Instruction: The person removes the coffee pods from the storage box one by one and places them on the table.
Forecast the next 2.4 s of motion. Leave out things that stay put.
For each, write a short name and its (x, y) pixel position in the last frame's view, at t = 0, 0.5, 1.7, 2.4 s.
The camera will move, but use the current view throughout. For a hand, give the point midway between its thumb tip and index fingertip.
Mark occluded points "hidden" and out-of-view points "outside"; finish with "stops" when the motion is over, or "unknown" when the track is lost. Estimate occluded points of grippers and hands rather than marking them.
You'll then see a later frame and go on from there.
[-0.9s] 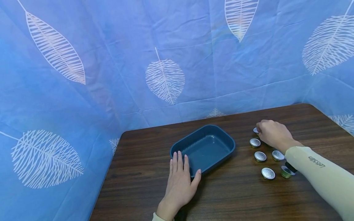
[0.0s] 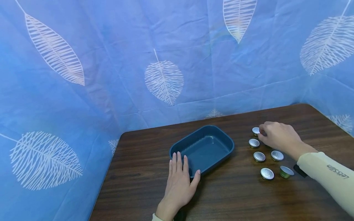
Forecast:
right hand: (265, 136) (276, 151) (285, 174) unknown

